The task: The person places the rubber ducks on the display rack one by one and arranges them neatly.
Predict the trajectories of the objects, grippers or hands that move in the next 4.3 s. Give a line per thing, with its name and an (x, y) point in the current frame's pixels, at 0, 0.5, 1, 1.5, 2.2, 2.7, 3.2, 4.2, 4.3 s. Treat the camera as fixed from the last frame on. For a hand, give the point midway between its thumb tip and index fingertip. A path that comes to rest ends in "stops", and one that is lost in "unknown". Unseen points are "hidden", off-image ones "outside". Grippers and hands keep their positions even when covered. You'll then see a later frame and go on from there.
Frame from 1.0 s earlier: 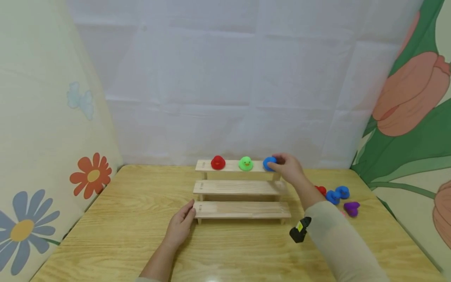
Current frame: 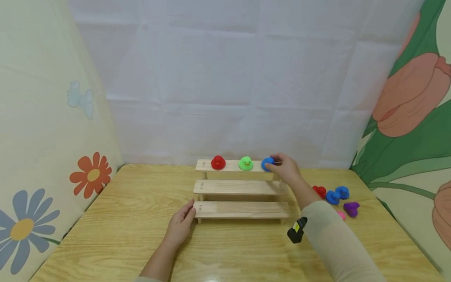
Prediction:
right hand: (253, 160) (254, 159) (259, 161) (269, 164) (289, 171) (302, 178) (313, 188) (321, 205) (321, 207)

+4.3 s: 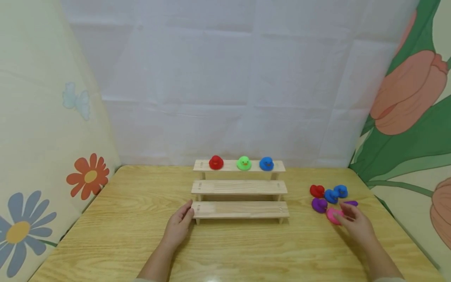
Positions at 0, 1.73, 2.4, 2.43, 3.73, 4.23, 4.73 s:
pink rubber duck: (334, 215) (333, 216) (334, 214) (334, 214) (321, 203) (307, 196) (292, 190)
right hand: (320, 206) (319, 211) (319, 209) (319, 209) (306, 197) (292, 190) (278, 186)

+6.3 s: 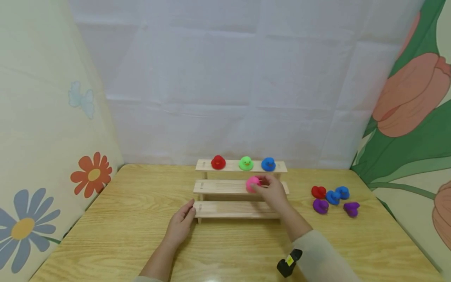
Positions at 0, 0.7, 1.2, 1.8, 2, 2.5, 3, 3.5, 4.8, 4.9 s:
pink rubber duck: (254, 185) (237, 184) (226, 183) (220, 184) stops
right hand: (238, 180) (222, 179) (210, 178) (203, 179) (201, 179) (200, 180) (199, 180) (200, 179) (231, 180) (235, 180)

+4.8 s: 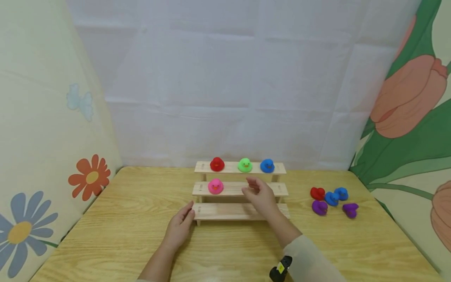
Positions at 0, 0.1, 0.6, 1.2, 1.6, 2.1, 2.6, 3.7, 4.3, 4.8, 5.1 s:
purple rubber duck: (320, 208) (320, 208) (320, 208) (320, 208) (320, 208) (320, 208) (320, 207) (318, 207) (318, 206) (314, 203) (311, 201)
right hand: (230, 182) (234, 182) (254, 183) (280, 185) (294, 189) (304, 195) (306, 201) (303, 204) (303, 203) (300, 200) (297, 197)

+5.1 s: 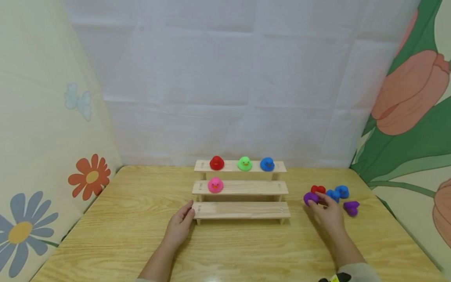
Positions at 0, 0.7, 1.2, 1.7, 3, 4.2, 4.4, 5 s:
purple rubber duck: (311, 199) (302, 192) (294, 189) (282, 186) (256, 185) (244, 185) stops
right hand: (297, 196) (288, 188) (280, 184) (268, 182) (241, 181) (228, 181) stops

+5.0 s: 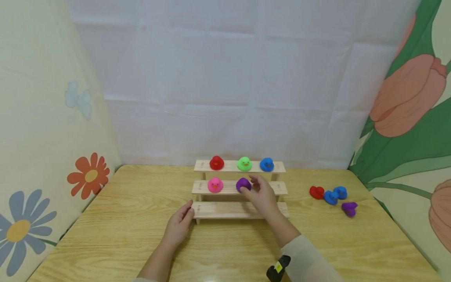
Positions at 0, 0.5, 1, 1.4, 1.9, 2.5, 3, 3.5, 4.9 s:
right hand: (230, 180) (239, 182) (249, 183) (261, 184) (278, 185) (307, 192) (325, 195) (333, 201) unknown

